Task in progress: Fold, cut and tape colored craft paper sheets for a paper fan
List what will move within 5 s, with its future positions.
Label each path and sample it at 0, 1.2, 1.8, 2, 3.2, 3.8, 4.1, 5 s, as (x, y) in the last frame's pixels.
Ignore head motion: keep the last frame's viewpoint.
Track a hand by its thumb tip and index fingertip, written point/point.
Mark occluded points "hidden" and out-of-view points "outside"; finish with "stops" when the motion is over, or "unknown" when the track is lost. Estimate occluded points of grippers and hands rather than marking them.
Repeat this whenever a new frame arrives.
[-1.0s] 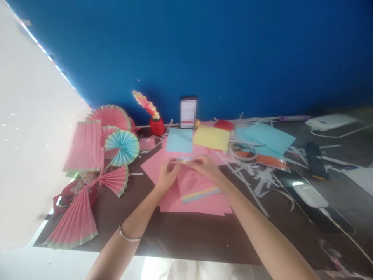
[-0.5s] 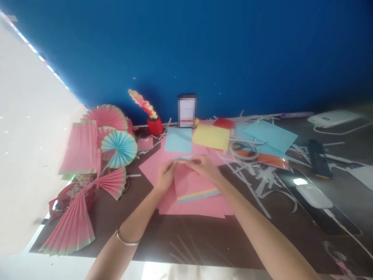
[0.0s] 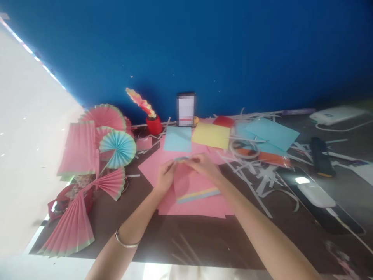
left hand: (178, 161)/(184, 161) (178, 161)/(183, 160) (180, 162)/(180, 159) (180, 161)/(179, 158) (179, 161)/(174, 168) (175, 161)/(173, 156) (182, 171)/(181, 158) (187, 176)/(180, 159)
right hand: (184, 159)/(189, 167) (183, 160)/(189, 168) (183, 161)/(187, 170) (183, 160)/(185, 167) (189, 159)/(190, 164) (186, 160)/(190, 166) (184, 161)/(190, 166) (190, 156)/(198, 162)

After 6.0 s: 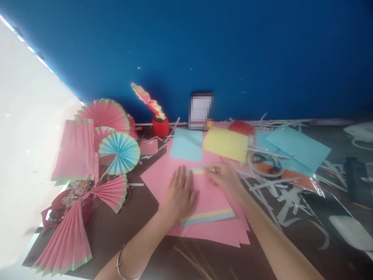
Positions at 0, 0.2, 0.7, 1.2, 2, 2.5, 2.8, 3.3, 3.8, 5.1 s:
pink paper sheet with blue and yellow border strips: (204, 196) (204, 196) (204, 196) (203, 195) (201, 221) (196, 223) (197, 225) (198, 224) (198, 221) (197, 215)
left hand: (196, 192)/(192, 171) (196, 192)/(193, 172) (195, 192)/(196, 173) (190, 185)/(189, 170) (189, 182)/(189, 180) (191, 182)/(191, 184) (191, 182)/(188, 186) (190, 181)/(188, 185) (189, 178)/(186, 184) (180, 171)/(178, 181)
right hand: (203, 168)/(214, 175) (203, 168)/(214, 176) (210, 166)/(222, 160) (210, 168)/(212, 168) (198, 182)/(197, 177) (194, 186)/(192, 186) (194, 187)/(188, 187) (195, 189)/(186, 185) (196, 191)/(185, 185) (192, 194)/(184, 190)

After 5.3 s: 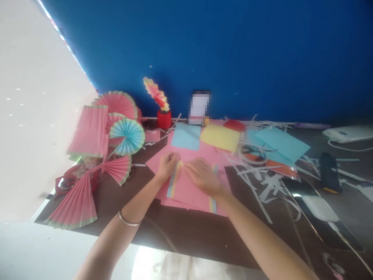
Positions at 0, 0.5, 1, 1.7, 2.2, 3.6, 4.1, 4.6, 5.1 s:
pink paper sheet with blue and yellow border strips: (192, 186) (189, 170) (184, 162) (180, 160) (194, 168) (200, 182) (198, 187) (196, 190) (195, 194)
left hand: (178, 152)/(177, 160) (172, 150)/(172, 157) (165, 146)/(166, 153) (160, 145)/(163, 150) (187, 170)/(186, 148) (189, 181)/(198, 164) (193, 174)/(197, 160) (193, 166)/(196, 170) (194, 170)/(196, 174)
right hand: (189, 169)/(182, 168) (187, 171)/(180, 171) (185, 174)/(178, 173) (185, 176)/(178, 175) (193, 163)/(193, 159) (191, 161)/(194, 159) (195, 159)/(196, 153) (195, 158)/(197, 152) (190, 162)/(194, 167)

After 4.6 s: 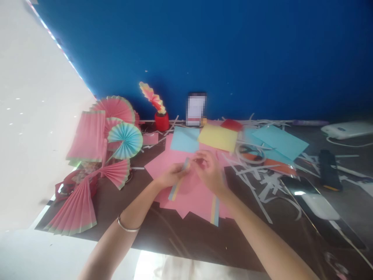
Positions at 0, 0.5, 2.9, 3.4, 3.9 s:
pink paper sheet with blue and yellow border strips: (194, 192) (193, 196) (181, 155) stops
left hand: (191, 168)/(194, 172) (191, 172)/(194, 175) (179, 168)/(184, 167) (171, 161)/(174, 158) (174, 163)/(178, 161)
right hand: (192, 159)/(194, 154) (187, 163)/(191, 168) unknown

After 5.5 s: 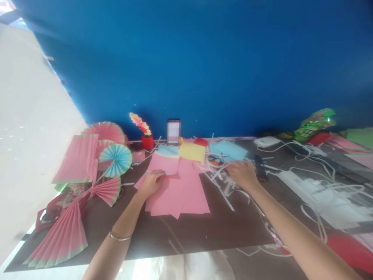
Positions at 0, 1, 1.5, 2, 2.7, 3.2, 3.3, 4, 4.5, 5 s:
pink paper sheet with blue and yellow border strips: (164, 165) (164, 164) (163, 165) (157, 162) (146, 161) (147, 161) (147, 162) (143, 161) stops
small light blue paper sheet: (168, 150) (168, 150) (168, 150) (168, 150) (168, 150) (168, 150) (169, 155) (171, 155) (180, 166) (179, 171)
plain pink paper piece: hidden hidden (232, 143) (222, 124) hidden hidden hidden hidden hidden hidden
large light blue paper sheets: (230, 150) (230, 150) (225, 140) (227, 150) stops
left hand: (159, 178)/(166, 174) (160, 178)/(167, 174) (160, 178)/(167, 174) (156, 175)/(162, 173) (154, 173)/(154, 172) (153, 173)/(154, 172) (153, 173)/(154, 172) (155, 171)/(150, 161) (167, 180)/(172, 171) (167, 185)/(174, 183)

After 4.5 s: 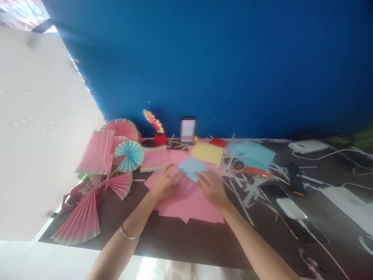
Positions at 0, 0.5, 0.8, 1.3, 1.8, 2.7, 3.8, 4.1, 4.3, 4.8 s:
left hand: (177, 182)/(183, 172) (177, 186)/(185, 185) (177, 185)/(182, 185) (177, 183)/(178, 184) (178, 181)/(174, 184) unknown
right hand: (202, 181)/(193, 176) (200, 184)/(196, 187) (197, 185)/(196, 188) (198, 184)/(199, 187) (197, 182)/(200, 186) (197, 182)/(201, 186) (200, 182)/(206, 186) (204, 183)/(204, 180) (206, 184)/(204, 176) (206, 182)/(210, 186)

